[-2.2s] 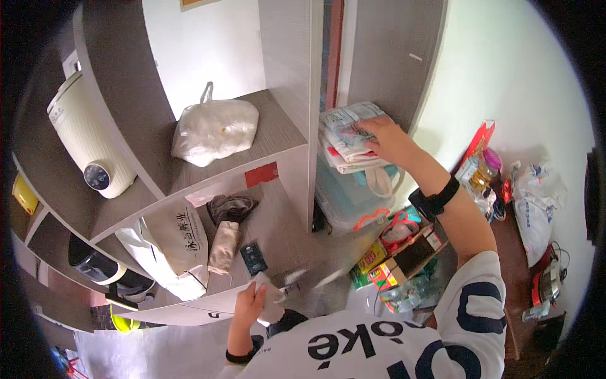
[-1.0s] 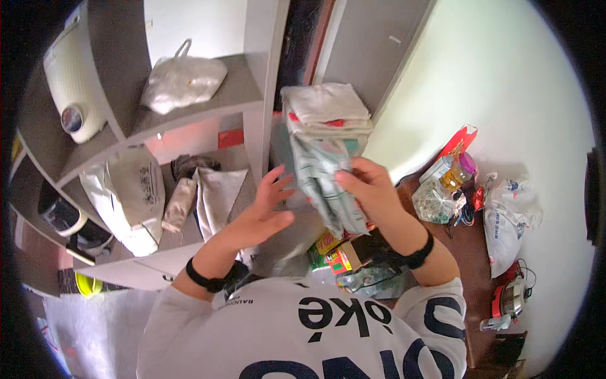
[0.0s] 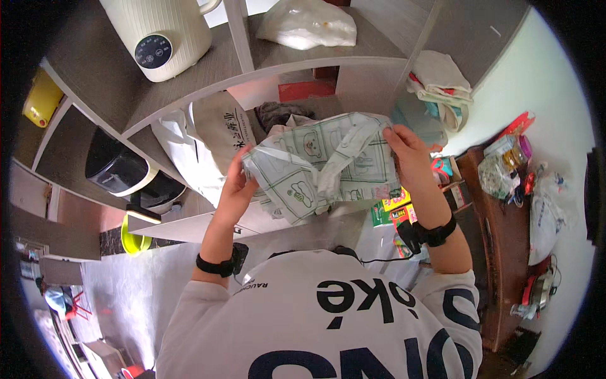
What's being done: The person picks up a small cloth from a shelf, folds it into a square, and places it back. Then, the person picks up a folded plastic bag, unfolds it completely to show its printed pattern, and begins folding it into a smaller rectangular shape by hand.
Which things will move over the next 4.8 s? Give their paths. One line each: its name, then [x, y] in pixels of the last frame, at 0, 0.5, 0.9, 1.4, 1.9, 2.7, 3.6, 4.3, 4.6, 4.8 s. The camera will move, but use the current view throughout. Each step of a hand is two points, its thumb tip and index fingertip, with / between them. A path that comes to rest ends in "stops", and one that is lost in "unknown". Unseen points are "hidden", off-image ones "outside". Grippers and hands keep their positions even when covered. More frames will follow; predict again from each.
green-and-white printed plastic sheet: [322, 166] [282, 174] [292, 184] [290, 194] [280, 194] [302, 171] [290, 167] [274, 187] [274, 182] [278, 174]
left hand: [255, 179]/[250, 146] [249, 188]/[268, 168] [255, 209]/[271, 208] [252, 212]/[260, 210] [214, 210]/[219, 209] [301, 227]/[282, 182] [258, 156]/[263, 152] [233, 168]/[237, 159] [228, 182]/[235, 169] [244, 193]/[230, 169]
right hand: [390, 131]/[383, 133] [333, 154]/[315, 131] [335, 166]/[322, 166] [335, 172]/[323, 175] [367, 161]/[357, 162] [334, 144]/[329, 141] [358, 119]/[358, 115] [308, 203]/[314, 205] [313, 195]/[316, 194] [328, 192]/[324, 186]

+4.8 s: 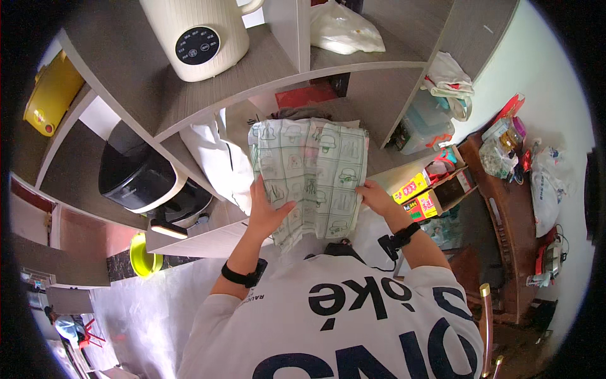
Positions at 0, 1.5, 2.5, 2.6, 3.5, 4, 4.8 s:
green-and-white printed plastic sheet: [310, 177] [317, 182] [300, 196] [301, 201] [371, 268] [385, 277] [388, 279]
left hand: [281, 198]/[264, 176] [223, 204]/[210, 177] [282, 231]/[281, 223] [290, 234]/[285, 224] [325, 277]/[326, 266] [240, 276]/[244, 263] [190, 144]/[178, 122]
right hand: [356, 190]/[350, 185] [430, 171]/[428, 168] [396, 214]/[403, 205] [387, 219]/[395, 206] [427, 250]/[425, 237] [498, 233]/[492, 230] [517, 263]/[509, 249]

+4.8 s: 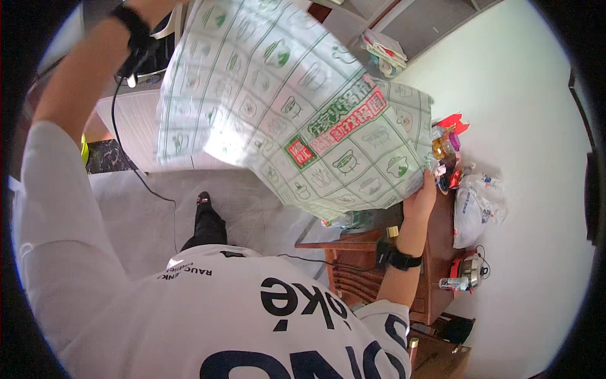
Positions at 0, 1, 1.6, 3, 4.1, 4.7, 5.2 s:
green-and-white printed plastic sheet: [294, 109] [276, 156] [274, 163] [312, 162] [312, 162] [304, 173] [295, 159]
left hand: outside [202, 88]/[199, 92] [209, 81]/[213, 88] [291, 131]/[277, 130] [182, 18]/[182, 23] [170, 21]/[167, 27] [173, 15]/[174, 20]
right hand: [429, 170]/[419, 159] [360, 213]/[354, 212] [359, 213]/[357, 212] [355, 152]/[359, 142] [454, 311]/[455, 313] [440, 336]/[440, 335] [448, 321]/[447, 317]

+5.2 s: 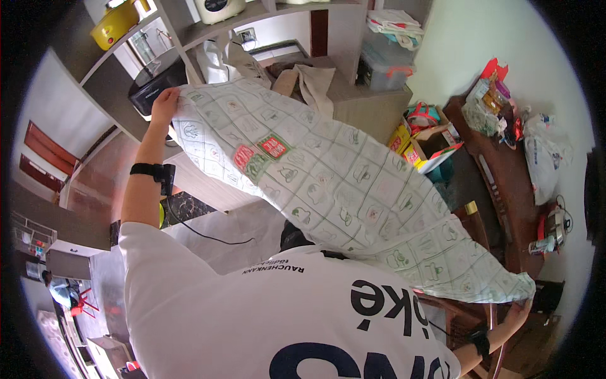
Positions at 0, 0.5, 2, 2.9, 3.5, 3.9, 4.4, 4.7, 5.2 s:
green-and-white printed plastic sheet: [341, 185] [303, 203] [288, 263] [283, 202] [226, 280] [363, 226] [381, 260] [374, 261] [368, 262]
left hand: [177, 89]/[181, 91] [209, 59]/[214, 58] [252, 267]/[272, 263] [114, 24]/[120, 14] [89, 109]/[91, 95] [130, 5]/outside [163, 103]/[167, 100] unknown
right hand: [529, 299]/[529, 294] [470, 281]/[472, 269] [362, 278]/[359, 271] unknown

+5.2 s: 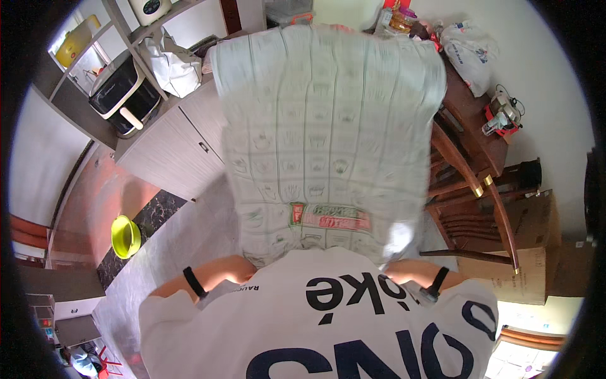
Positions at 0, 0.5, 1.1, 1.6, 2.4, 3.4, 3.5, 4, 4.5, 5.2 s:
green-and-white printed plastic sheet: [327, 147] [328, 182] [377, 199] [394, 194] [396, 192] [390, 183] [380, 171] [377, 126] [427, 151] [464, 174]
left hand: [251, 268]/[253, 266] [179, 184]/[179, 180] [170, 193]/[172, 189] [171, 177]/[173, 168] [221, 144]/[222, 138] [239, 102]/[243, 95] [228, 96]/[227, 85] [290, 143]/[275, 127] [303, 145]/[301, 129] [341, 123]/[333, 103]
right hand: [394, 275]/[393, 273] [449, 179]/[446, 170] [476, 174]/[475, 170] [492, 167]/[487, 162] [521, 177]/[519, 174] [532, 191]/[530, 189] [535, 185]/[533, 183] unknown

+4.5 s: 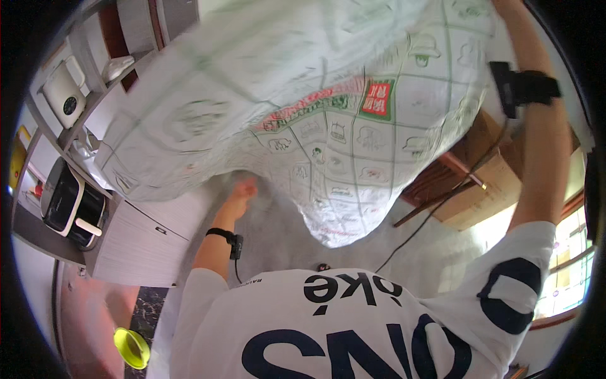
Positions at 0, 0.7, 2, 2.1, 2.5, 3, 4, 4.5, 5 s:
green-and-white printed plastic sheet: [364, 141] [399, 143] [454, 210] [457, 192] [448, 169] [397, 154] [347, 111] [344, 125] [371, 102]
left hand: [254, 191]/[245, 178] [280, 155]/[265, 142] [367, 168]/[376, 167] [344, 131]/[354, 126] [271, 128]/[289, 115] [222, 165]/[235, 154] [242, 111]/[237, 115] [298, 141]/[297, 142] [270, 103]/[264, 97]

